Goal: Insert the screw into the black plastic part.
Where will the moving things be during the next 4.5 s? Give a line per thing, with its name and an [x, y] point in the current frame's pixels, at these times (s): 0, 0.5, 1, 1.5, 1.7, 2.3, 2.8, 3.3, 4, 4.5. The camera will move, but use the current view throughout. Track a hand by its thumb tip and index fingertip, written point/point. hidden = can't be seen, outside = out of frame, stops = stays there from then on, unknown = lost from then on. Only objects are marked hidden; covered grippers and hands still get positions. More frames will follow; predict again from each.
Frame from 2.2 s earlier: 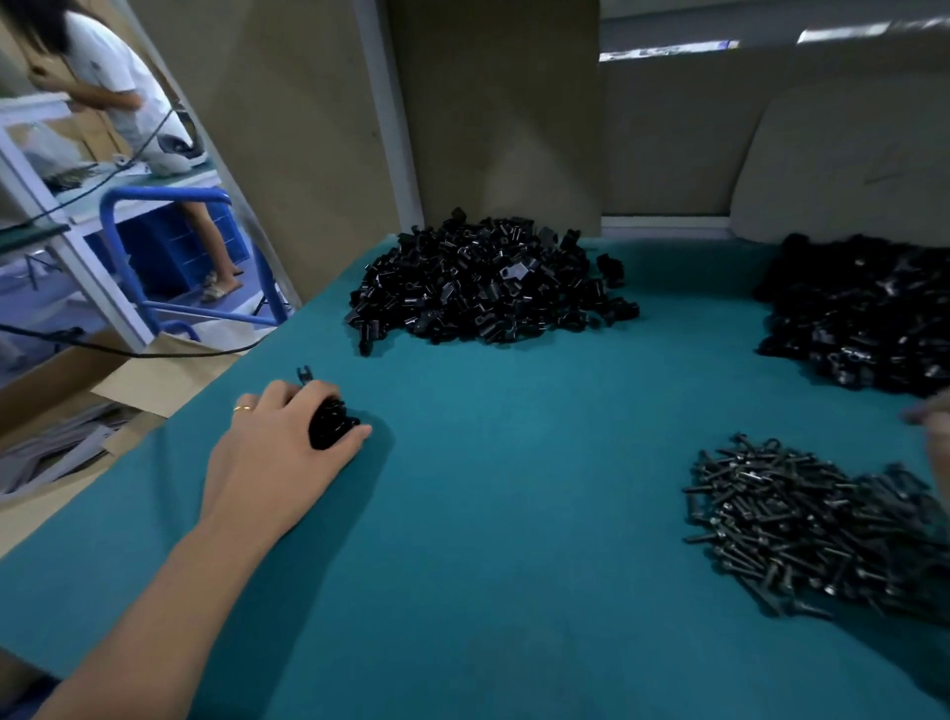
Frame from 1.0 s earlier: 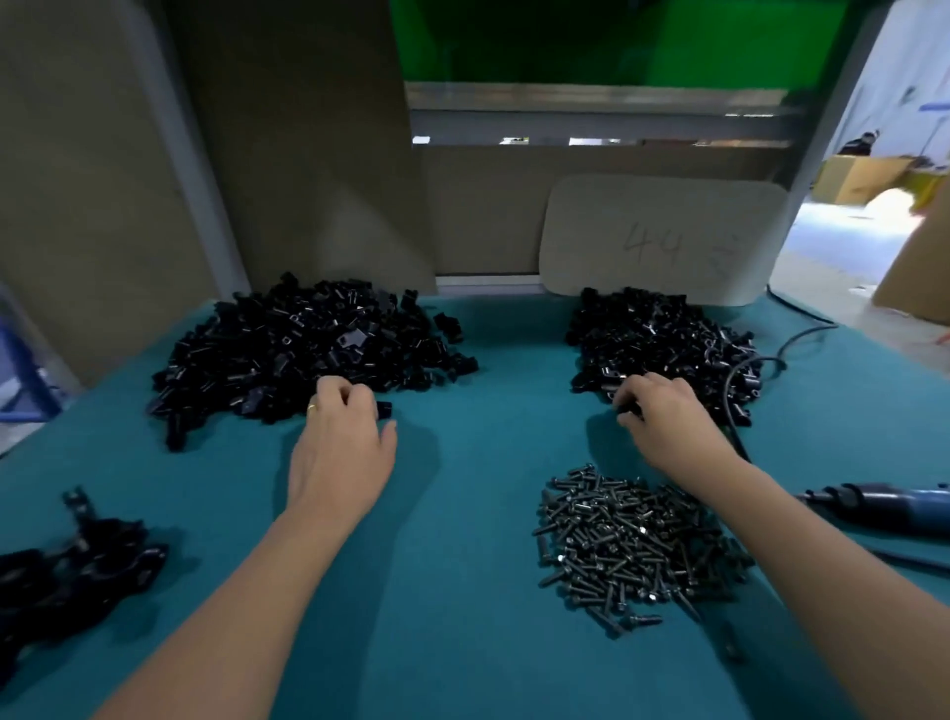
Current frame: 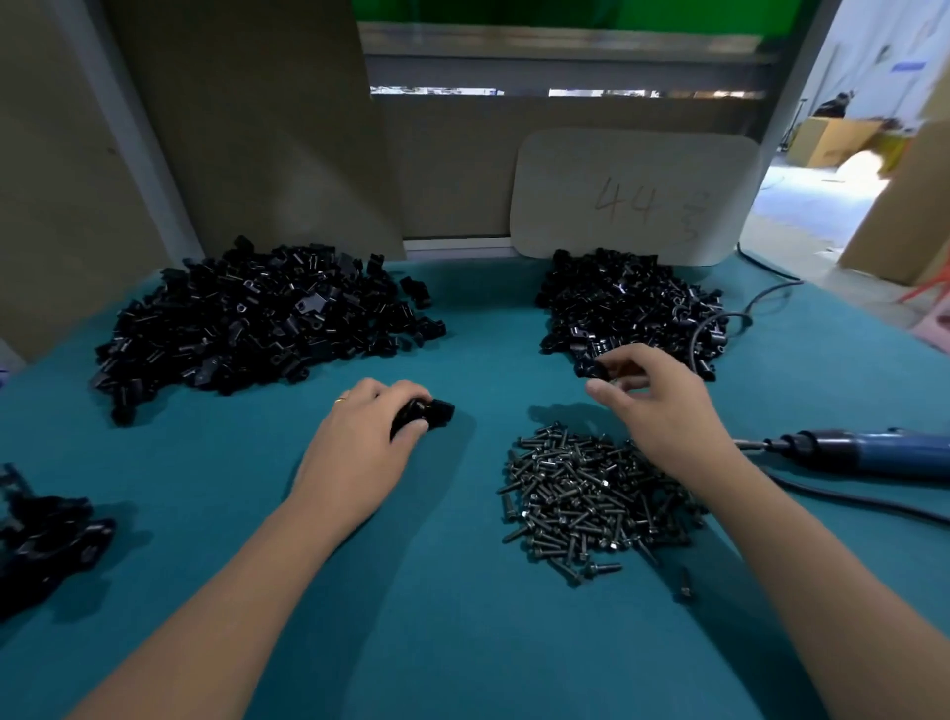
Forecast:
black plastic bracket body: [422, 414] [401, 421] [454, 430] [451, 433] [449, 431] [421, 407] [419, 410] [444, 426] stops
small black clamp cap: [600, 373] [504, 396] [490, 418] [488, 421] [486, 422] [445, 397] [447, 400] [480, 417] [479, 416] [485, 420]
dark metal screw: hidden hidden hidden hidden hidden hidden [522, 467] [493, 423] stops
left hand: [422, 419]/[431, 402] [416, 411]/[418, 387] [478, 444]/[474, 403] [484, 446]/[477, 403] [481, 451]/[476, 406] [443, 421]/[437, 392] [447, 424]/[440, 394] [480, 444]/[470, 401] [480, 443]/[468, 398] [482, 448]/[474, 403]
right hand: [589, 378]/[598, 364] [507, 425]/[512, 390] [499, 440]/[500, 401] [495, 444]/[498, 406] [494, 447]/[497, 405] [528, 471]/[524, 461] [529, 468]/[523, 458] [501, 433]/[501, 412] [499, 436]/[499, 412] [501, 414]/[509, 450]

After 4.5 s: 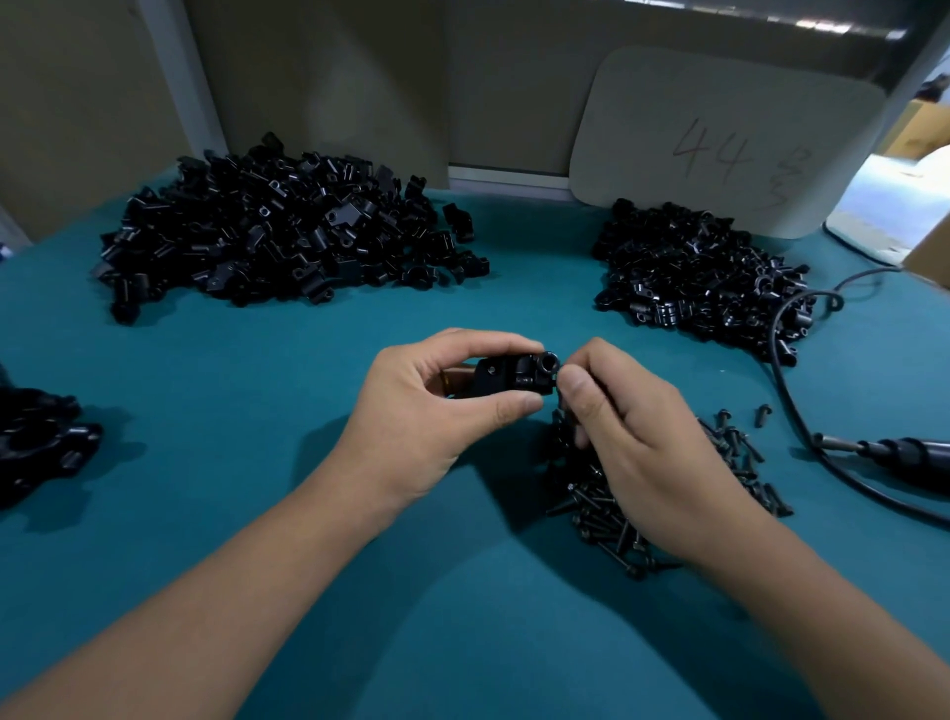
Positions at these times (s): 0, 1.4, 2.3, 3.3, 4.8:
black plastic bracket body: [497, 376] [507, 377] [509, 384] [522, 406] [494, 393]
small black clamp cap: [545, 373] [553, 372] [562, 373] [563, 385] [535, 376]
dark metal screw: [558, 380] [571, 379] hidden hidden [528, 347]
left hand: [537, 405]/[534, 351] [548, 400]/[539, 347] [551, 403]/[550, 361] [581, 427]/[583, 376] [513, 388]/[555, 347]
right hand: [566, 368]/[568, 412] [580, 357]/[582, 404] [575, 375]/[594, 421] [579, 358]/[590, 397] [566, 373]/[577, 368]

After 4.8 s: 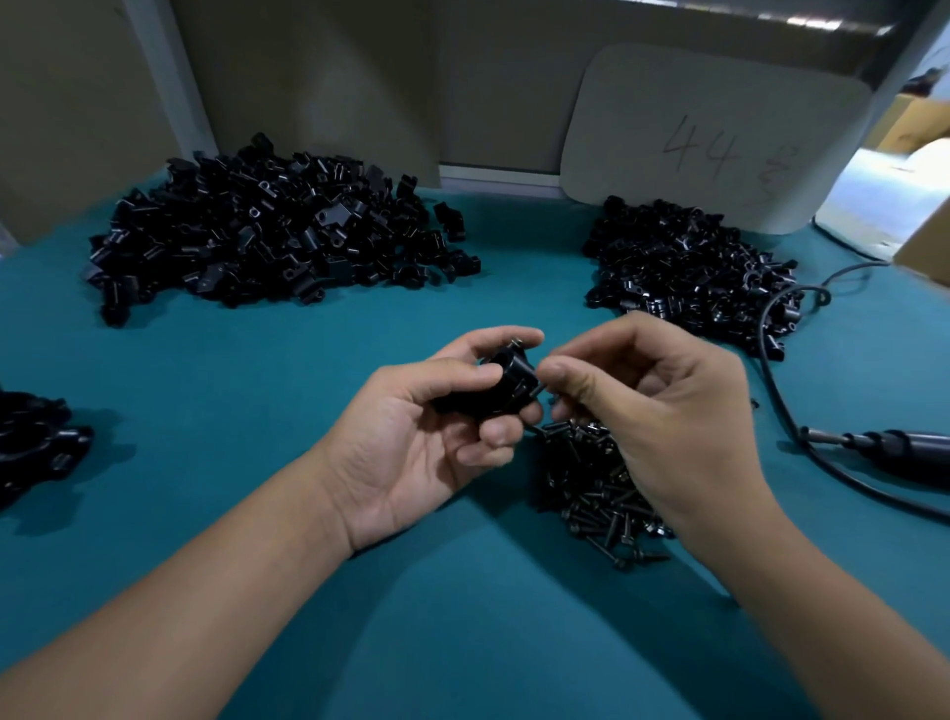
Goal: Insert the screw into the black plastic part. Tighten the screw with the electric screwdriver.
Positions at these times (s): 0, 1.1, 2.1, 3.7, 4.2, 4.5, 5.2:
black plastic bracket body: [482, 390] [499, 400] [499, 393] [524, 402] [513, 394] [492, 397] [501, 421]
small black clamp cap: [522, 373] [529, 386] [531, 380] [563, 401] [548, 382] [524, 387] [530, 412]
dark metal screw: [515, 344] [521, 357] [527, 351] [561, 376] [537, 363] [523, 369] [533, 396]
blue electric screwdriver: [920, 454] [920, 454] [920, 454] outside outside [780, 325] [730, 349]
left hand: [500, 385]/[543, 344] [519, 389]/[543, 358] [518, 391]/[545, 343] [566, 426]/[575, 356] [567, 408]/[564, 353] [561, 414]/[544, 366] [560, 443]/[537, 423]
right hand: [551, 370]/[563, 364] [546, 370]/[557, 424] [553, 373]/[581, 423] outside outside [872, 256]/[833, 267] [798, 270]/[773, 279]

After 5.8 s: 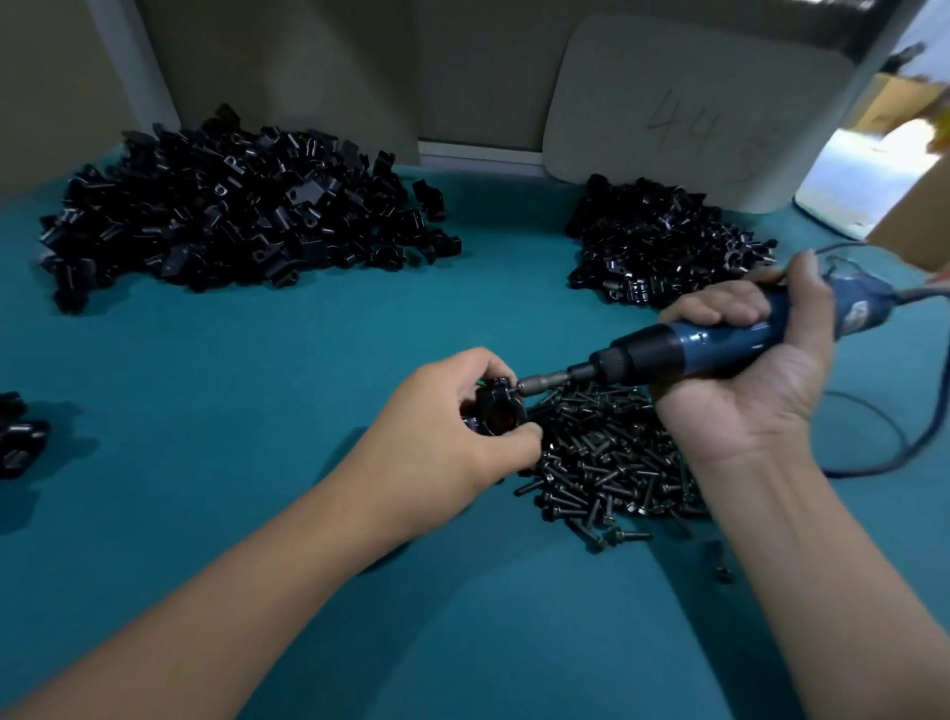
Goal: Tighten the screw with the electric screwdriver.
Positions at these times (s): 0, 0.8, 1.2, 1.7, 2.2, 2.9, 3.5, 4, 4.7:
black plastic bracket body: [484, 411] [481, 406] [486, 406] [485, 405] [489, 406] [446, 392] [455, 404] [447, 421] [422, 361]
small black clamp cap: [512, 404] [512, 400] [517, 400] [515, 400] [517, 400] [488, 372] [497, 393] [505, 409] [467, 349]
dark metal screw: hidden hidden hidden hidden hidden [509, 366] [518, 395] [536, 399] [490, 339]
blue electric screwdriver: [727, 336] [730, 338] [730, 338] [729, 340] [736, 336] [750, 330] [732, 339] [730, 341] [742, 345]
left hand: [541, 428]/[518, 410] [540, 423]/[517, 406] [551, 426]/[526, 403] [545, 425]/[523, 403] [546, 428]/[522, 409] [484, 343]/[481, 375] [488, 367]/[514, 386] [502, 348]/[548, 455] [503, 396]/[494, 341]
right hand: [790, 247]/[770, 277] [782, 252]/[759, 290] [781, 252]/[759, 291] [774, 255]/[753, 291] [785, 247]/[760, 279] [851, 249]/[779, 265] [835, 249]/[766, 270] [829, 250]/[760, 269] [832, 260]/[774, 286]

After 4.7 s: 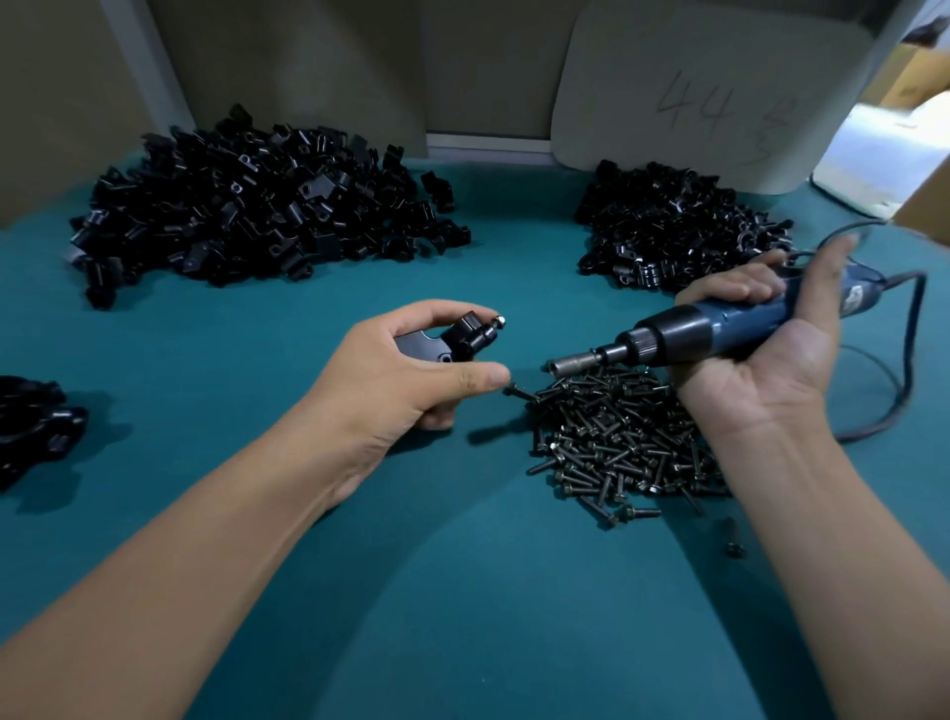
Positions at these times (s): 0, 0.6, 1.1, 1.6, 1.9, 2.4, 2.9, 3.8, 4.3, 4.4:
black plastic bracket body: [429, 347] [433, 343] [451, 357] [475, 353] [479, 364] [479, 371] stops
small black clamp cap: [472, 334] [470, 331] [493, 352] [518, 349] [523, 357] [522, 368] stops
dark metal screw: [494, 324] [489, 324] [516, 358] [541, 352] [545, 357] [544, 367] stops
left hand: [508, 379]/[499, 326] [489, 349]/[485, 322] [511, 370]/[507, 348] [531, 375]/[526, 332] [534, 388]/[527, 341] [535, 395]/[527, 368] [532, 399]/[520, 376] [534, 403]/[519, 369] [542, 400]/[527, 367] [543, 399]/[527, 366]
right hand: [836, 235]/[778, 264] [824, 234]/[768, 265] [817, 235]/[764, 268] [833, 238]/[780, 268] [838, 237]/[786, 259] [830, 234]/[785, 255] [818, 240]/[773, 265] stops

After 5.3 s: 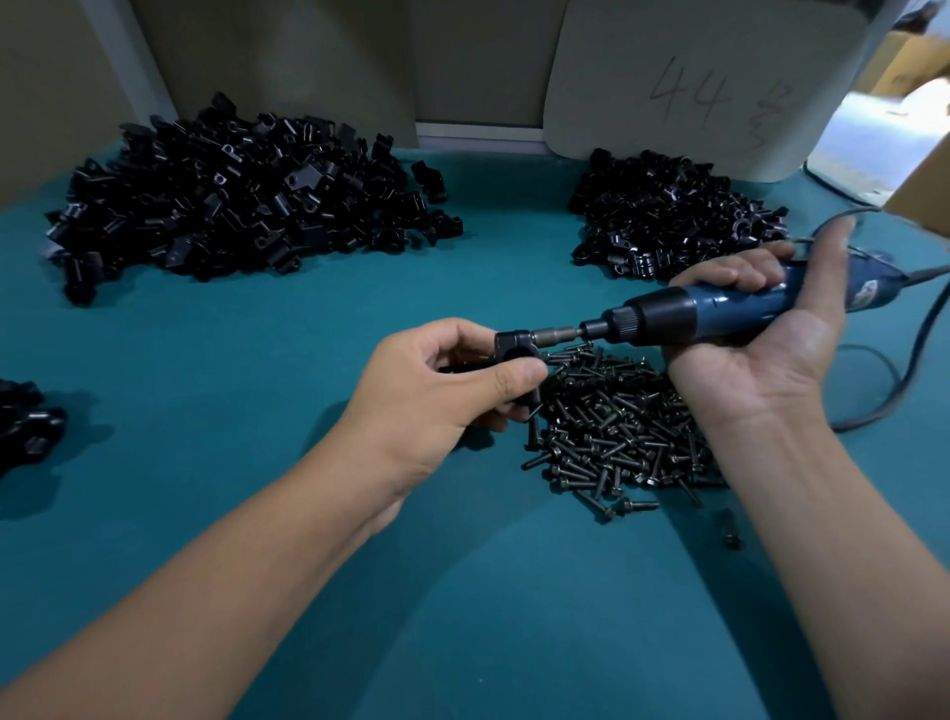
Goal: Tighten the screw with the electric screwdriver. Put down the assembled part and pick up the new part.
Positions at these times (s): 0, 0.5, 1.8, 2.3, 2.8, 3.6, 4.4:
black plastic bracket body: [478, 364] [456, 365] [437, 342] [425, 339] hidden hidden outside
small black clamp cap: [518, 349] [490, 350] [473, 325] [457, 320] hidden hidden hidden
blue electric screwdriver: [738, 307] [745, 300] [838, 325] [857, 344] [686, 308] stops
left hand: [547, 373]/[524, 366] [500, 327]/[495, 343] [451, 317]/[462, 316] [436, 313]/[445, 315] unknown
right hand: [829, 214]/[784, 250] [866, 205]/[789, 222] [865, 282]/[866, 322] [860, 331]/outside unknown

